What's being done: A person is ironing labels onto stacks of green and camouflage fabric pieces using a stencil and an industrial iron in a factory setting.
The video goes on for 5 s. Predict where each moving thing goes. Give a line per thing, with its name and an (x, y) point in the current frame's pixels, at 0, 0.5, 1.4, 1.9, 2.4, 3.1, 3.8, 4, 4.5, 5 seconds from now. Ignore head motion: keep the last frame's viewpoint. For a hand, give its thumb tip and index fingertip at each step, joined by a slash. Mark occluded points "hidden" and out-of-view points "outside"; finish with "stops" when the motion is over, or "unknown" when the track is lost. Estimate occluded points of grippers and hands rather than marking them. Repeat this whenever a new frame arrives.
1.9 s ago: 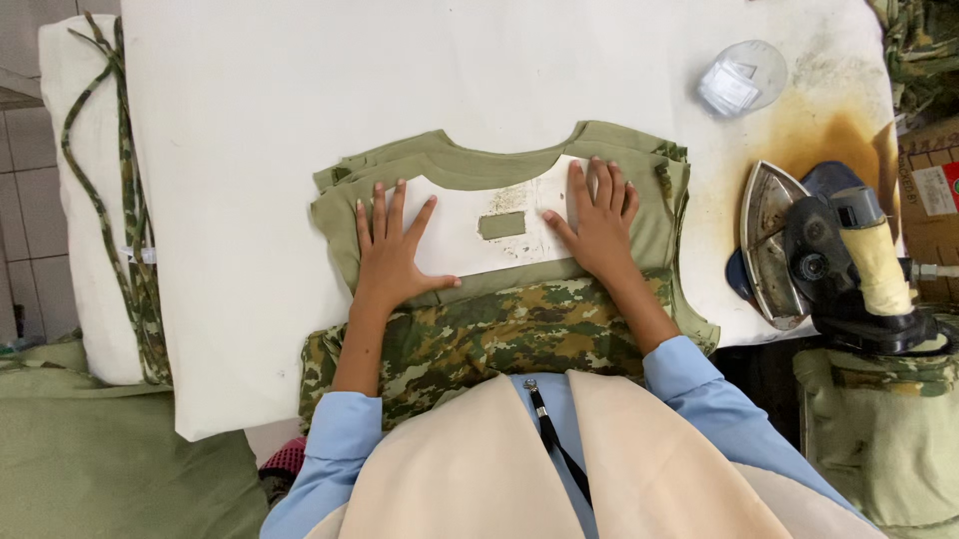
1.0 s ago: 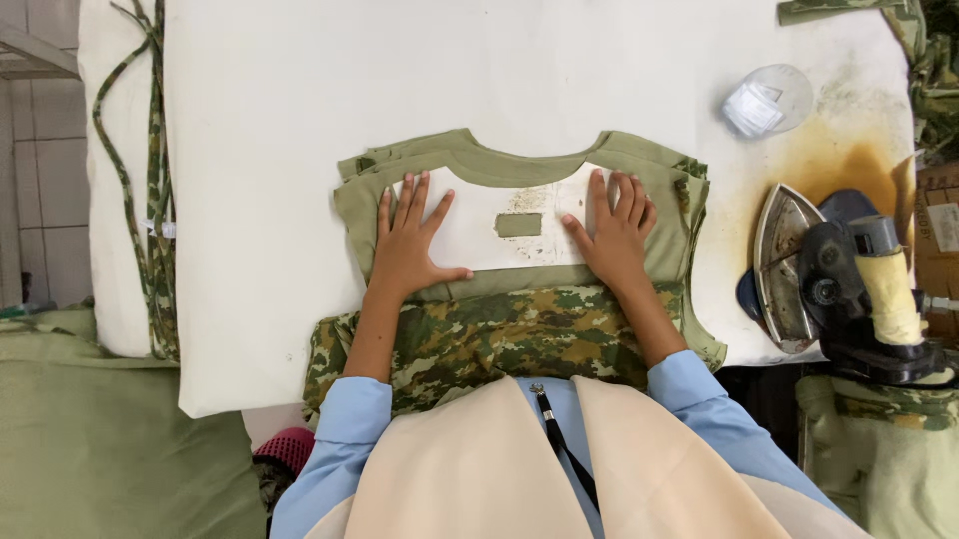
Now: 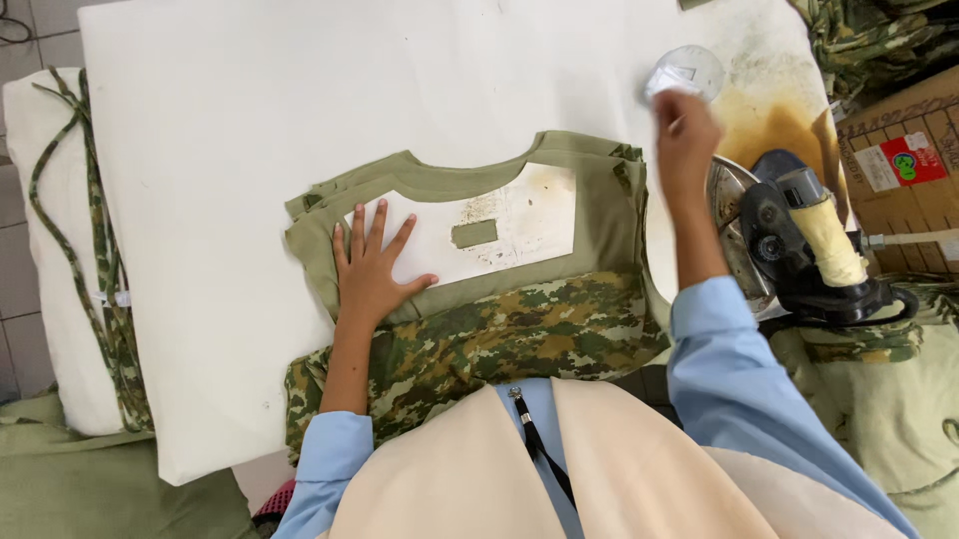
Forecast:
white cardboard stencil: (463, 232) (464, 233) (462, 235) (461, 235) (461, 234) (461, 236) (461, 236) (458, 236) (462, 234) (436, 241)
industrial steam iron: (794, 247) (794, 247) (794, 247) (794, 247) (794, 247) (794, 247) (794, 247) (783, 237) (664, 226) (498, 237)
small white size label: hidden (681, 83) (476, 228) (475, 238) stops
left hand: (437, 277)/(413, 217) (438, 276)/(415, 216) (436, 278)/(410, 217) (436, 278)/(410, 216) (436, 279)/(411, 218) (436, 279)/(410, 219) (434, 277)/(411, 217) (431, 277)/(407, 216) (435, 276)/(411, 215) (396, 250)/(384, 215)
right hand: (661, 102)/(654, 100) (688, 84)/(699, 88) (498, 224)/(485, 226) (477, 235)/(465, 224) (494, 244)/(478, 239) (497, 255)/(476, 245) (715, 189)/(811, 145) (771, 202)/(814, 205) (651, 224)/(689, 188) (476, 264)/(482, 217)

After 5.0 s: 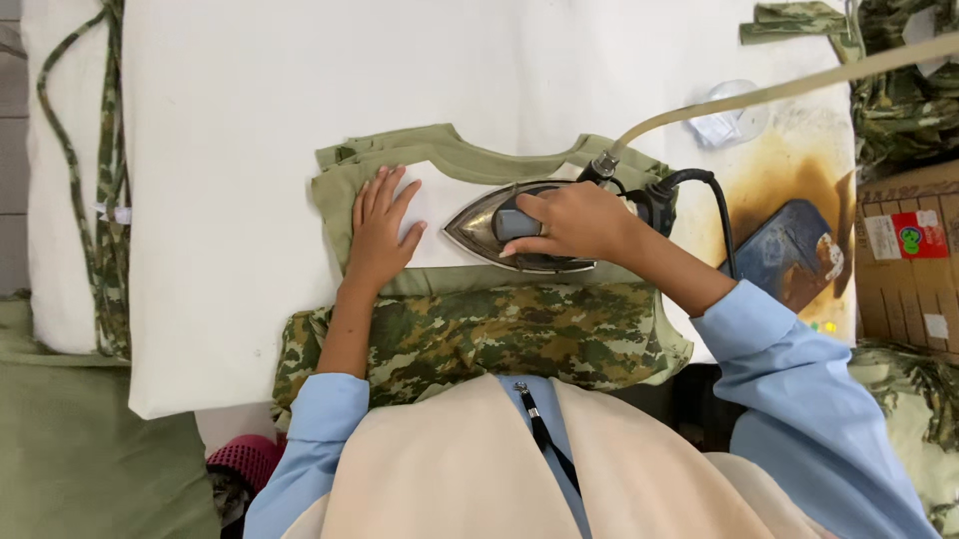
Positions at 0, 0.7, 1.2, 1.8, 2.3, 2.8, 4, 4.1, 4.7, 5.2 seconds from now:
white cardboard stencil: (465, 222) (493, 219) (306, 199) (251, 294) (251, 294) (251, 294) (253, 290) (254, 292) (399, 224) (495, 218)
industrial steam iron: (547, 228) (806, 271) (818, 280) stops
green and camouflage fabric piece: hidden hidden (492, 338) (494, 337) (511, 329) (509, 230) (497, 231) (499, 228) (518, 228) (518, 228)
left hand: (424, 222)/(420, 184) (429, 209)/(410, 160) (200, 263)/(170, 259) (542, 371)/(536, 346) (395, 340)/(422, 313) (376, 146)/(371, 144) (274, 300)/(209, 279) (261, 294)/(207, 280) (395, 221)/(405, 174) (475, 269)/(465, 180)
right hand: (512, 251)/(523, 206) (797, 235)/(830, 225) (805, 251)/(812, 260) (571, 336)/(585, 337) (631, 334)/(633, 318) (663, 173)/(674, 178) (587, 184)/(581, 159) (580, 174)/(575, 152) (632, 167)/(639, 177) (553, 206)/(579, 166)

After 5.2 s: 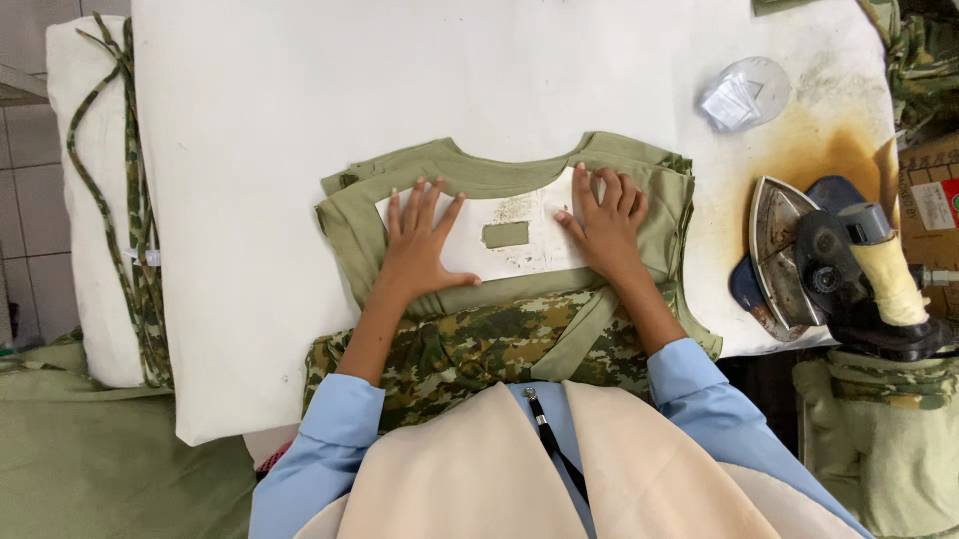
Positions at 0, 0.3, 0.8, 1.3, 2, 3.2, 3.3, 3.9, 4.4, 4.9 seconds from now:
small white size label: hidden hidden hidden hidden hidden hidden (739, 81) (681, 102) (505, 215) (503, 222)
left hand: (480, 284)/(463, 196) (468, 289)/(433, 198) (462, 284)/(429, 197) (465, 284)/(436, 200) (467, 286)/(449, 206) (471, 264)/(453, 198) stops
right hand: (554, 213)/(579, 169) (553, 215)/(577, 179) (550, 220)/(574, 183) (553, 217)/(576, 182) (552, 218)/(577, 181) (746, 92)/(745, 104) (748, 90)/(765, 97) (695, 104)/(694, 105) (527, 232)/(513, 225) (532, 252)/(506, 233)

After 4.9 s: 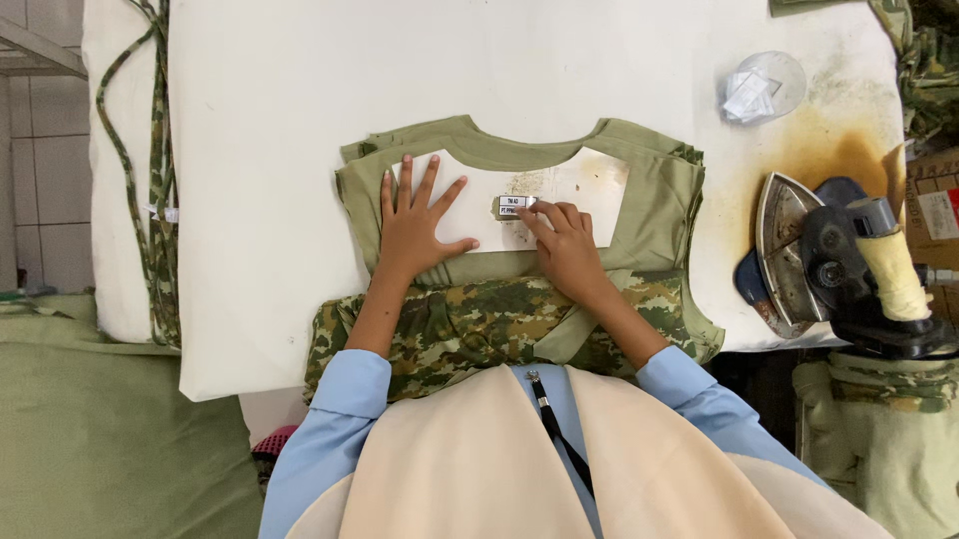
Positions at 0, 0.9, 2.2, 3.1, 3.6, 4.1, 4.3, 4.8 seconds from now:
white cardboard stencil: (505, 207) (506, 206) (507, 209) (464, 209) (502, 209) (508, 207) (485, 193) (283, 253)
industrial steam iron: (857, 266) (857, 266) (856, 266) (561, 208) (650, 206) (842, 260) (836, 265) (851, 268)
left hand: (479, 246)/(465, 178) (479, 246)/(465, 178) (480, 245)/(467, 179) (418, 204)/(425, 169) (423, 199)/(422, 170) (436, 173)/(429, 154) (388, 177)/(387, 160) (289, 277)/(254, 255)
right hand: (543, 234)/(519, 214) (542, 234)/(518, 216) (843, 227)/(885, 232) (526, 231)/(539, 183) (649, 190)/(668, 171) (847, 215)/(884, 227) (843, 216)/(901, 197) (573, 334)/(574, 321)

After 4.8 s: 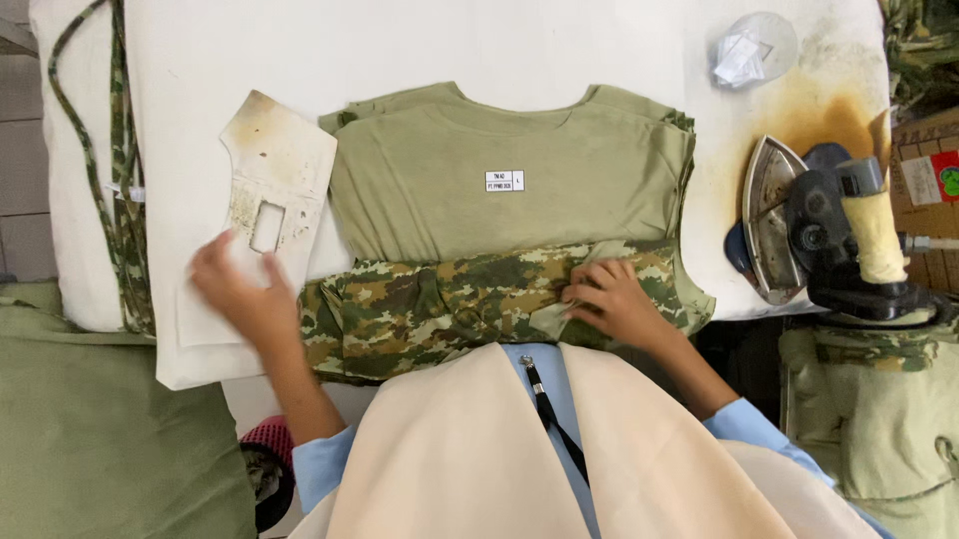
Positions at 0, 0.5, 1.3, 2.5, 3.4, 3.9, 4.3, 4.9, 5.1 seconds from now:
green and camouflage fabric piece: (502, 299) (512, 304) (532, 240) (528, 288) (510, 200) (511, 196) (509, 201) (499, 193) (501, 189)
left hand: (270, 259)/(230, 235) (512, 340)/(524, 280) (322, 222)/(328, 201) (555, 316)/(550, 312) (364, 133)/(349, 143) (399, 157)/(392, 131) (406, 158)/(408, 151) (312, 138)/(318, 137) (374, 143)/(374, 130)
right hand: (566, 309)/(567, 295) (671, 274)/(644, 252) (747, 178)/(753, 180) (695, 296)/(708, 301) (658, 119)/(662, 119) (602, 132)/(597, 119) (500, 167)/(495, 141) (413, 112)/(419, 124) (438, 137)/(439, 136)

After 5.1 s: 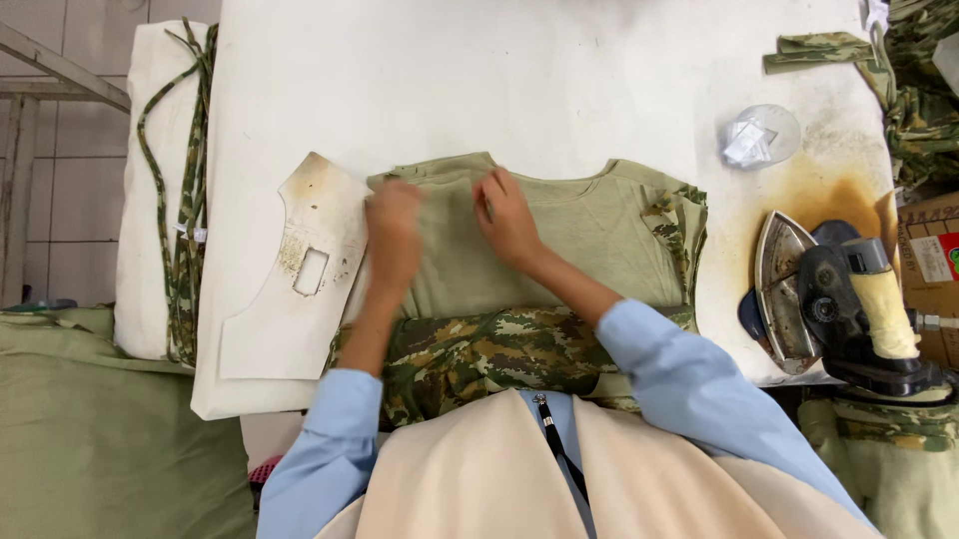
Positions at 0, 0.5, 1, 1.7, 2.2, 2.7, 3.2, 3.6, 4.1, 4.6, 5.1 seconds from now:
white cardboard stencil: (304, 279) (304, 279) (304, 279) (304, 279) (304, 278) (350, 212) (539, 244) stops
left hand: (418, 204)/(419, 194) (450, 195)/(419, 157) (463, 193)/(446, 181) (461, 193)/(468, 164) (323, 279)/(259, 257) (318, 216)/(308, 174) (520, 268)/(523, 218) (492, 298)/(479, 215) (492, 290)/(480, 216) (489, 291)/(475, 213) (492, 289)/(483, 215)
right hand: (475, 202)/(477, 201) (624, 211)/(658, 176) (615, 222)/(613, 193) (627, 229)/(651, 196) (673, 221)/(687, 194) (731, 236)/(735, 209) (582, 241)/(605, 201) stops

